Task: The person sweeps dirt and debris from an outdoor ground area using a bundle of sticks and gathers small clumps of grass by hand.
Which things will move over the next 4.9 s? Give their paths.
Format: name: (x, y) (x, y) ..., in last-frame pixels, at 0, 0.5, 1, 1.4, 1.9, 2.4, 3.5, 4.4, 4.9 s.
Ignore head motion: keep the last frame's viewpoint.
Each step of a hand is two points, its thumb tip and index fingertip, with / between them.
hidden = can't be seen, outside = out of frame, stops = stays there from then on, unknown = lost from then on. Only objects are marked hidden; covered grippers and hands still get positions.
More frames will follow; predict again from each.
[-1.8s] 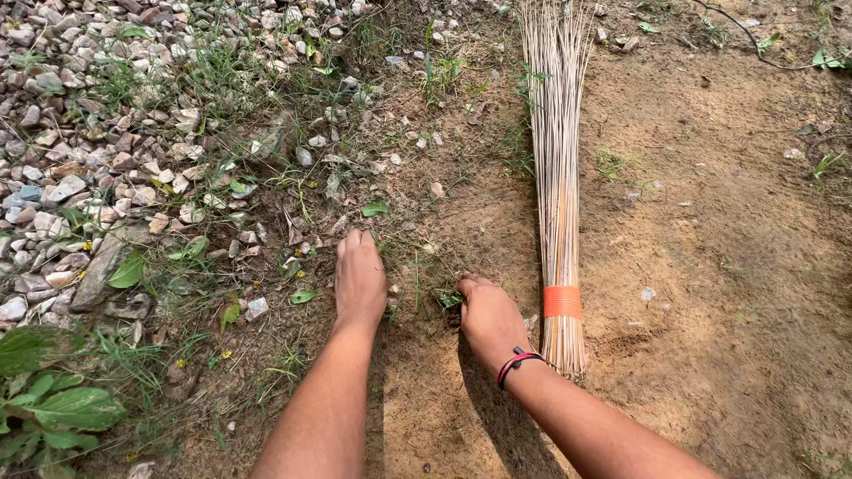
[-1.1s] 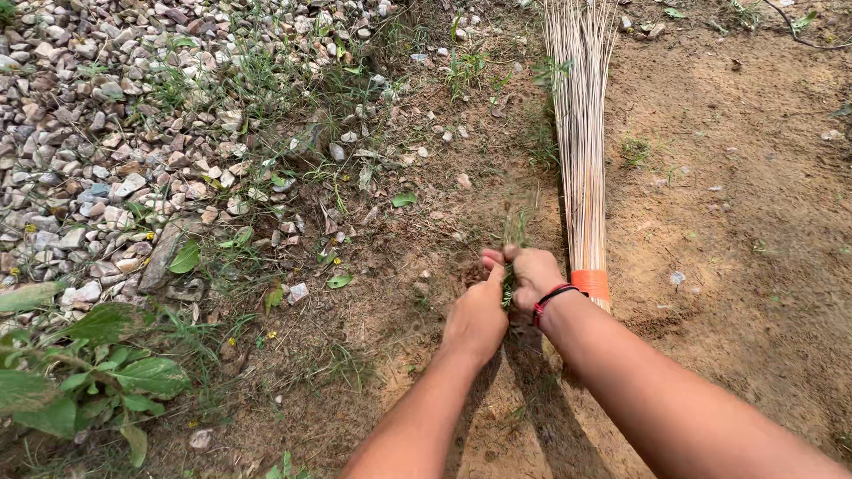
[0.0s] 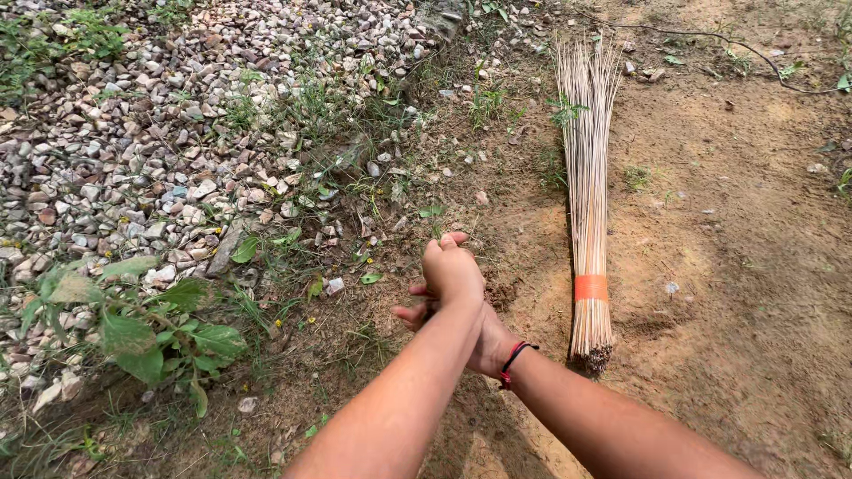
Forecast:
clump of green grass: (437, 239) (516, 256) (543, 263) (566, 268) (571, 239) (568, 264) (519, 283) (524, 276) (566, 281)
left hand: (445, 239)/(462, 240) (504, 251)/(511, 241) (616, 299)/(590, 229) (618, 304)/(574, 225) (565, 267)/(559, 271) (521, 227)/(515, 231) (513, 204)/(505, 194) (491, 244)/(501, 240) (552, 285)/(554, 282)
right hand: (444, 282)/(418, 291) (526, 272)/(538, 282) (560, 298)/(556, 293) (574, 267)/(568, 259) (600, 220)/(577, 208) (586, 250)/(570, 245) (529, 285)/(522, 284) (521, 295)/(524, 230) (553, 267)/(546, 253)

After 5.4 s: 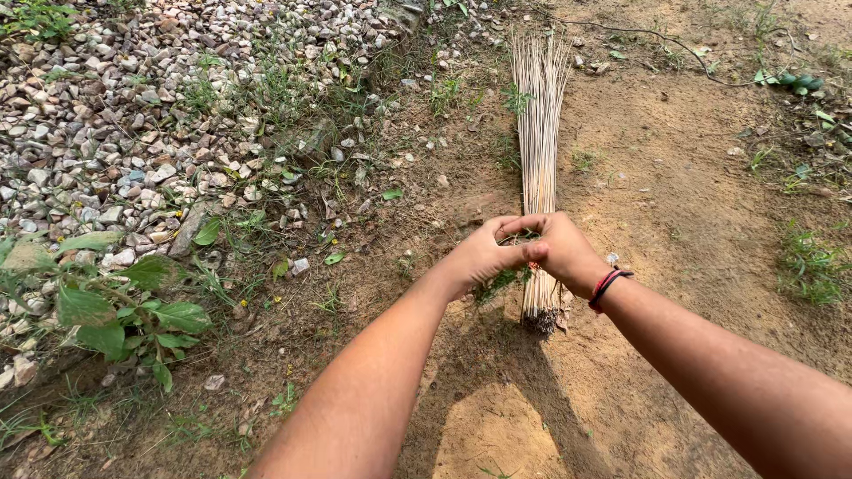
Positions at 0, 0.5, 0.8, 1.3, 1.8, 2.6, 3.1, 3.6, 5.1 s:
stick broom with orange band: (539, 180) (539, 180) (539, 180) (539, 180) (539, 180) (539, 180) (539, 180) (653, 178) (539, 266)
clump of green grass: (506, 270) (494, 234) (467, 239) (525, 233) (521, 261) (737, 117) stops
left hand: (543, 252)/(518, 221) (481, 230)/(485, 225) (458, 212)/(468, 214) (507, 226)/(500, 215) (501, 265)/(504, 272) (529, 247)/(531, 265) (546, 260)/(552, 279) (593, 264)/(606, 301) (698, 412)/(684, 406)
right hand: (515, 249)/(501, 237) (505, 231)/(502, 213) (466, 273)/(466, 218) (540, 240)/(522, 230) (524, 261)/(517, 262) (545, 271)/(546, 264) (556, 259)/(554, 269) (616, 250)/(638, 254) (658, 348)/(656, 298)

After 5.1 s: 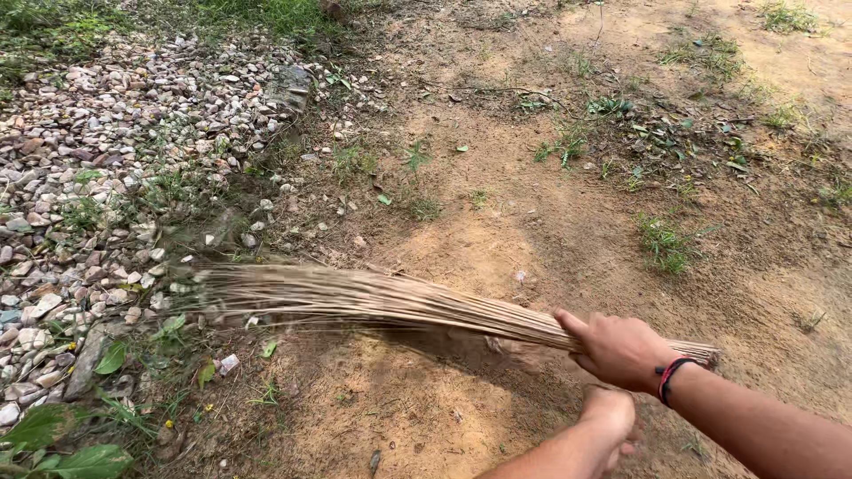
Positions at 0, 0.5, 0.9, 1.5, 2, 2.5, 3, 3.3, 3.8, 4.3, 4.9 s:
stick broom with orange band: (446, 307) (512, 284) (559, 200) (641, 222) (598, 192) (641, 243) (803, 251) (708, 277) outside (652, 184) (566, 229)
clump of green grass: (564, 146) (564, 146) (564, 146) (564, 146) (543, 118) hidden hidden hidden hidden hidden hidden
left hand: (624, 395)/(615, 393) (602, 361)/(574, 326) (585, 299)/(594, 307) (603, 289)/(633, 325) (571, 244)/(588, 288) (569, 319)/(582, 344) (633, 374)/(615, 391) (583, 368)/(556, 389) (712, 319)/(693, 346) (623, 236)/(616, 262) (527, 312)/(518, 313)
right hand: (572, 350)/(559, 305) (609, 336)/(603, 294) (602, 293)/(627, 258) (617, 266)/(613, 281) (563, 226)/(555, 237) (565, 299)/(557, 314) (663, 338)/(658, 341) (599, 343)/(587, 352) (727, 296)/(713, 301) (612, 220)/(606, 233) (503, 289)/(506, 297)

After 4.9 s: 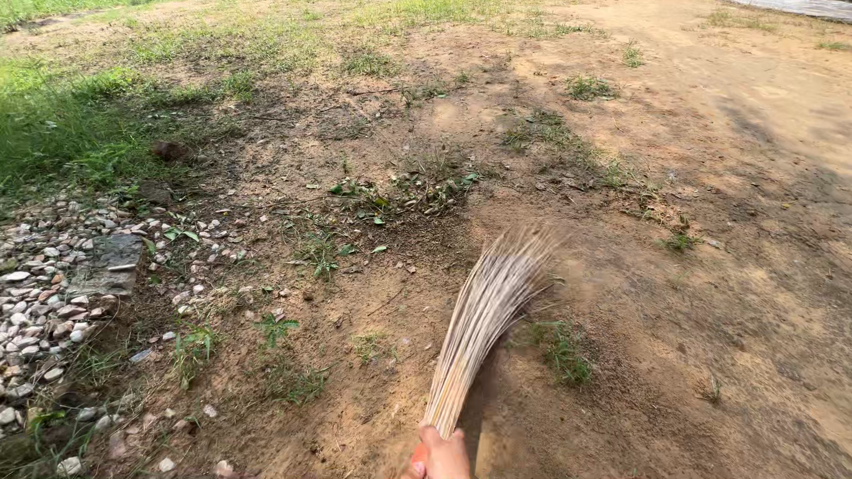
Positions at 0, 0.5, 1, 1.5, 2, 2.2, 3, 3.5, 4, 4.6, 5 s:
stick broom with orange band: (467, 346) (480, 348) (482, 311) (432, 313) (500, 325) (468, 282) (646, 252) (593, 297) (616, 254) (520, 262) (673, 302)
left hand: (457, 431)/(449, 428) (438, 455)/(436, 450) (446, 463)/(436, 445) (449, 412)/(447, 414) (502, 385)/(530, 402) (514, 361)/(539, 362) (690, 331)/(680, 351) (587, 336)/(604, 353) (575, 307)/(585, 338) (527, 338)/(528, 345) (609, 345)/(586, 366)
right hand: (423, 419)/(430, 424) (429, 423)/(435, 432) (443, 422)/(447, 420) (436, 388)/(445, 397) (491, 377)/(495, 393) (498, 347)/(518, 355) (673, 310)/(679, 328) (578, 327)/(575, 339) (580, 292)/(571, 308) (543, 315)/(548, 329) (615, 326)/(600, 340)

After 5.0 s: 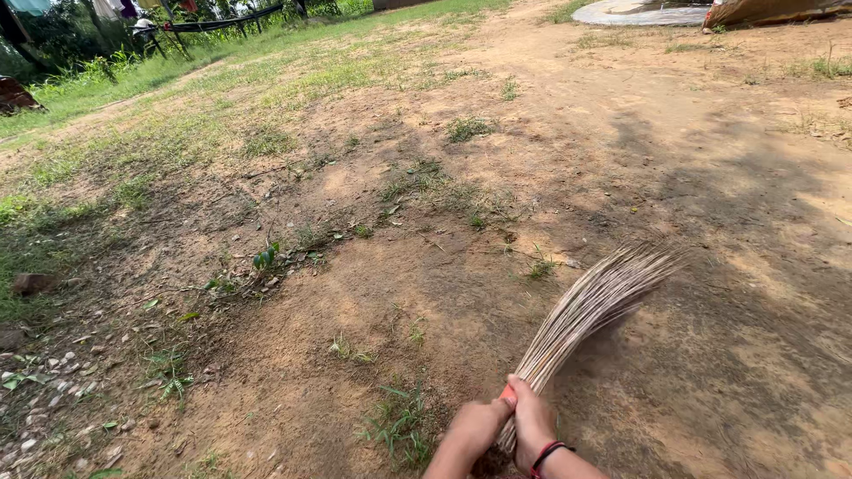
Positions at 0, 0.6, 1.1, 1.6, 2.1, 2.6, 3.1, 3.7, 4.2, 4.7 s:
stick broom with orange band: (560, 338) (534, 307) (359, 360) (477, 331) (494, 302) (652, 330) (527, 287) (423, 328) (459, 331) (470, 300)
left hand: (508, 396)/(498, 421) (499, 376)/(510, 398) (383, 435)/(409, 438) (456, 395)/(476, 415) (517, 390)/(530, 394) (621, 354)/(632, 386) (527, 351)/(527, 364) (458, 398)/(481, 397) (453, 387)/(475, 388) (470, 358)/(508, 359)
right hand: (511, 374)/(501, 392) (506, 349)/(505, 365) (375, 418)/(391, 429) (458, 372)/(457, 393) (508, 365)/(520, 369) (618, 343)/(615, 359) (521, 323)/(522, 333) (434, 381)/(443, 382) (444, 380)/(456, 383) (466, 348)/(490, 344)

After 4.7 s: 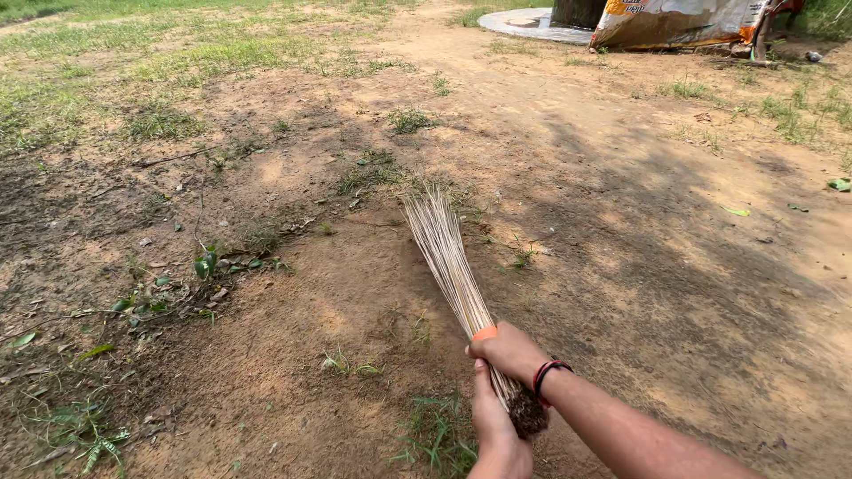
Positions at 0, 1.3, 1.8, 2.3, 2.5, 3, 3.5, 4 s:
stick broom with orange band: (466, 301) (644, 279) (413, 313) (663, 275) (604, 285) (451, 299) (585, 281) (338, 441)
left hand: (475, 363)/(510, 358) (588, 315)/(596, 348) (459, 360)/(478, 356) (602, 308)/(608, 335) (576, 328)/(592, 352) (502, 373)/(504, 364) (563, 328)/(579, 350) (431, 442)/(459, 419)
right hand: (471, 353)/(488, 344) (588, 304)/(582, 310) (456, 351)/(456, 355) (610, 300)/(602, 307) (575, 315)/(571, 326) (503, 350)/(498, 342) (559, 316)/(557, 328) outside/(413, 459)

